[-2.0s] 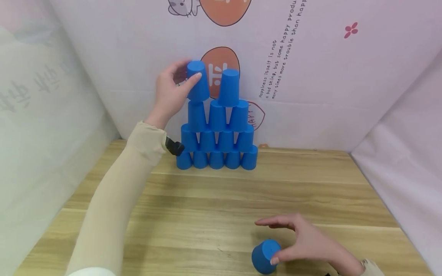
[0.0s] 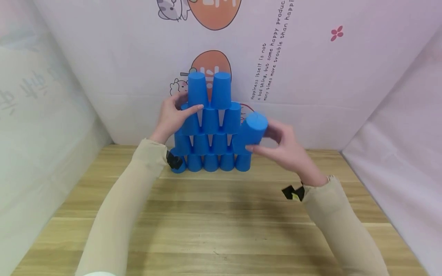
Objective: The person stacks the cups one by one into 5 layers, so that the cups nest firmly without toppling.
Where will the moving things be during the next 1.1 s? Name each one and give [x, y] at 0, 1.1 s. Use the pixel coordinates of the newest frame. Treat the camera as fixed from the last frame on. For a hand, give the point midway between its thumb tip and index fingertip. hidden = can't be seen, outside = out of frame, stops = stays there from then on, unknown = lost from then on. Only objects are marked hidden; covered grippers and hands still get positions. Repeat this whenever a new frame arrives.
blue plastic cup: [250, 133] [213, 53]
right hand: [252, 134] [220, 52]

